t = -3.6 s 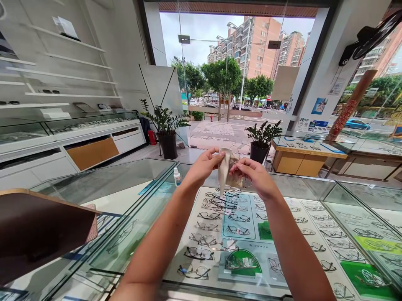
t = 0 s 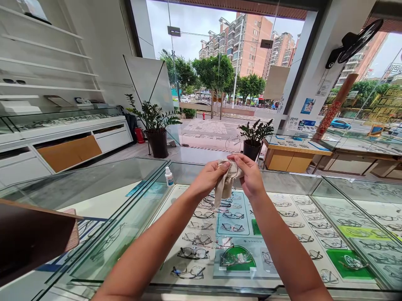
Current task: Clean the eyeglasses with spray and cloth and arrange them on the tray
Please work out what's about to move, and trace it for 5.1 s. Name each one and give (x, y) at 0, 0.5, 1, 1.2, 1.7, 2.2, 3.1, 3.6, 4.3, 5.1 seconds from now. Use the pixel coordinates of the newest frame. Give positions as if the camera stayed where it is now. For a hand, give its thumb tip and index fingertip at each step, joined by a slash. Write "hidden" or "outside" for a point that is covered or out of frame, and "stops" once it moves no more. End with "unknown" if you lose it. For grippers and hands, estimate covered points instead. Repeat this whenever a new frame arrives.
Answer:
beige cleaning cloth: (225, 180) (227, 178) (223, 177) (226, 173) (227, 171) (219, 175) (186, 186) hidden hidden hidden
thin rose-gold wire eyeglasses: (231, 168) (231, 168) (231, 166) (229, 166) (231, 166) (233, 162) (235, 158) (232, 162) (227, 150) (223, 148)
left hand: (233, 163)/(232, 171) (234, 161)/(232, 169) (234, 162)/(232, 166) (237, 163)/(232, 165) (237, 167)/(233, 166) (224, 154)/(218, 167) (191, 174)/(188, 175) (231, 180)/(227, 151) (222, 159)/(212, 142) (222, 156)/(204, 144)
right hand: (235, 157)/(231, 158) (235, 157)/(232, 157) (237, 156)/(235, 157) (234, 157)/(231, 159) (234, 157)/(232, 159) (244, 154)/(240, 155) (242, 158)/(240, 165) (244, 167)/(245, 174) (258, 152)/(259, 143) (238, 157)/(254, 145)

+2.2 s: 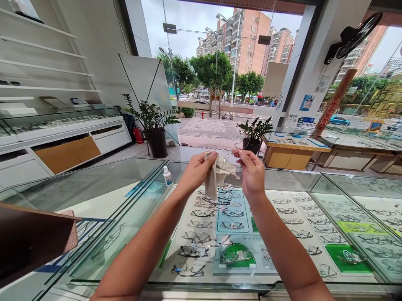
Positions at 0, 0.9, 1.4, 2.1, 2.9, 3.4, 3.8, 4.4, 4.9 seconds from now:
beige cleaning cloth: (216, 174) (185, 185) hidden hidden hidden hidden hidden hidden hidden
thin rose-gold wire eyeglasses: (230, 161) (232, 156) (229, 160) (223, 148) (220, 146) stops
left hand: (220, 152)/(215, 166) (189, 173)/(186, 174) (228, 178)/(224, 149) (219, 158)/(208, 141) (218, 155)/(200, 143) (220, 156)/(201, 147) (220, 156)/(201, 148) (218, 155)/(201, 144) (217, 153)/(201, 142)
right hand: (240, 152)/(237, 154) (239, 156)/(236, 163) (240, 165)/(242, 172) (255, 149)/(256, 141) (234, 155)/(250, 143) (236, 155)/(249, 143) (234, 155)/(245, 145) (231, 157)/(241, 147) (230, 157)/(241, 150)

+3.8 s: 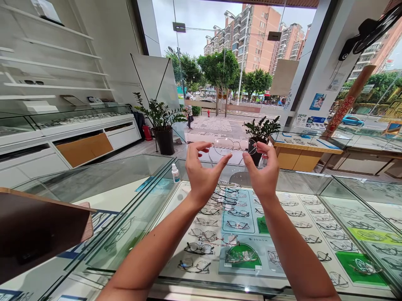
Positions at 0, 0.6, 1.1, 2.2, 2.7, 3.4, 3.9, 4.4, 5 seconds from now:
right hand: (244, 154)/(256, 144) (241, 156)/(251, 146) (240, 156)/(251, 149) (244, 155)/(254, 147) (244, 155)/(254, 147) (244, 155)/(254, 147) (244, 155)/(255, 147) (245, 153)/(256, 145) (257, 147)/(254, 145)

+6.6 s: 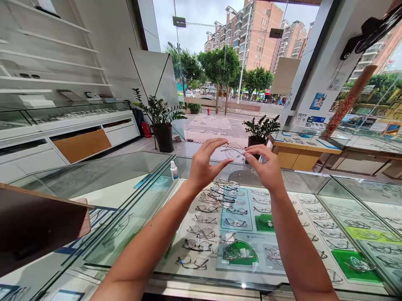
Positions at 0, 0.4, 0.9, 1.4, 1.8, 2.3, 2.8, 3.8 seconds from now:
thin rose-gold wire eyeglasses: (237, 155) (240, 160) (242, 154) (228, 148) (231, 157) (232, 189) (231, 183) (231, 183)
left hand: (233, 160)/(229, 142) (234, 162)/(230, 143) (230, 157)/(221, 140) (237, 155)/(233, 158) (229, 163)/(228, 165) (226, 205)/(227, 207) (218, 216)/(219, 218) (218, 200)/(219, 202)
right hand: (246, 154)/(245, 157) (243, 157)/(241, 159) (245, 151)/(243, 153) (235, 159)/(229, 157) (246, 154)/(253, 171) (252, 152)/(273, 172) (256, 150)/(277, 174) (247, 155)/(269, 177)

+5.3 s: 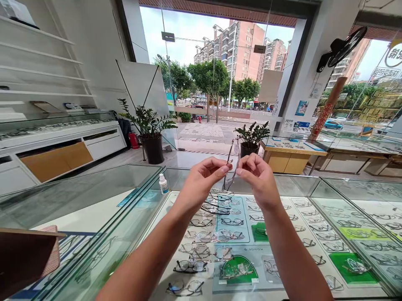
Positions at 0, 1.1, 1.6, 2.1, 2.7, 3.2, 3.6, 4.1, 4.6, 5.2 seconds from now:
small white spray bottle: (163, 184) (163, 184) (163, 184) (163, 184) (163, 184) (163, 184) (163, 184) (163, 184) (168, 178) (175, 171)
dark-rimmed eyeglasses with white tips: (231, 165) (202, 146) (220, 153) (223, 158) (225, 161) (228, 165) (230, 166) (236, 165) (233, 168) (232, 168)
left hand: (231, 168)/(227, 170) (205, 150)/(200, 152) (223, 159)/(218, 159) (225, 162)/(222, 164) (226, 165)/(223, 165) (227, 165)/(223, 168) (230, 165)/(230, 168) (198, 155)/(201, 164) (174, 171)/(164, 165) (182, 168)/(169, 161)
right hand: (236, 171)/(253, 172) (240, 162)/(256, 170) (224, 180)/(224, 175) (238, 168)/(241, 146) (226, 172)/(223, 159) (222, 172)/(220, 168) (225, 169)/(223, 170) (232, 169)/(227, 170) (230, 171)/(226, 172) (229, 171)/(225, 172)

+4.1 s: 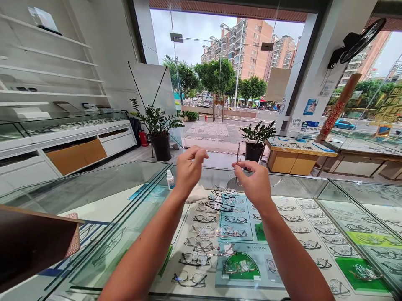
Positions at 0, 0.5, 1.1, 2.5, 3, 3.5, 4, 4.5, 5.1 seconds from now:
small white spray bottle: (170, 180) (177, 173) (181, 168) (209, 157) (208, 161) (206, 165) (210, 172) (218, 171) (220, 176)
dark-rimmed eyeglasses with white tips: (239, 163) (236, 165) (235, 166) (241, 164) (240, 165) (228, 170) (222, 173) (230, 168) (237, 165)
left hand: (203, 152)/(206, 161) (180, 168)/(171, 161) (188, 165)/(176, 158) (220, 158)/(212, 147) (215, 155)/(215, 142) (201, 147)/(209, 171) (218, 159)/(213, 178) (223, 161)/(215, 180) (231, 172)/(218, 185)
right hand: (236, 166)/(231, 167) (233, 168)/(230, 169) (233, 168)/(229, 169) (238, 165)/(234, 166) (238, 163)/(233, 168) (225, 170)/(220, 176) (220, 175)/(214, 182) (228, 169)/(224, 175) (235, 163)/(229, 167)

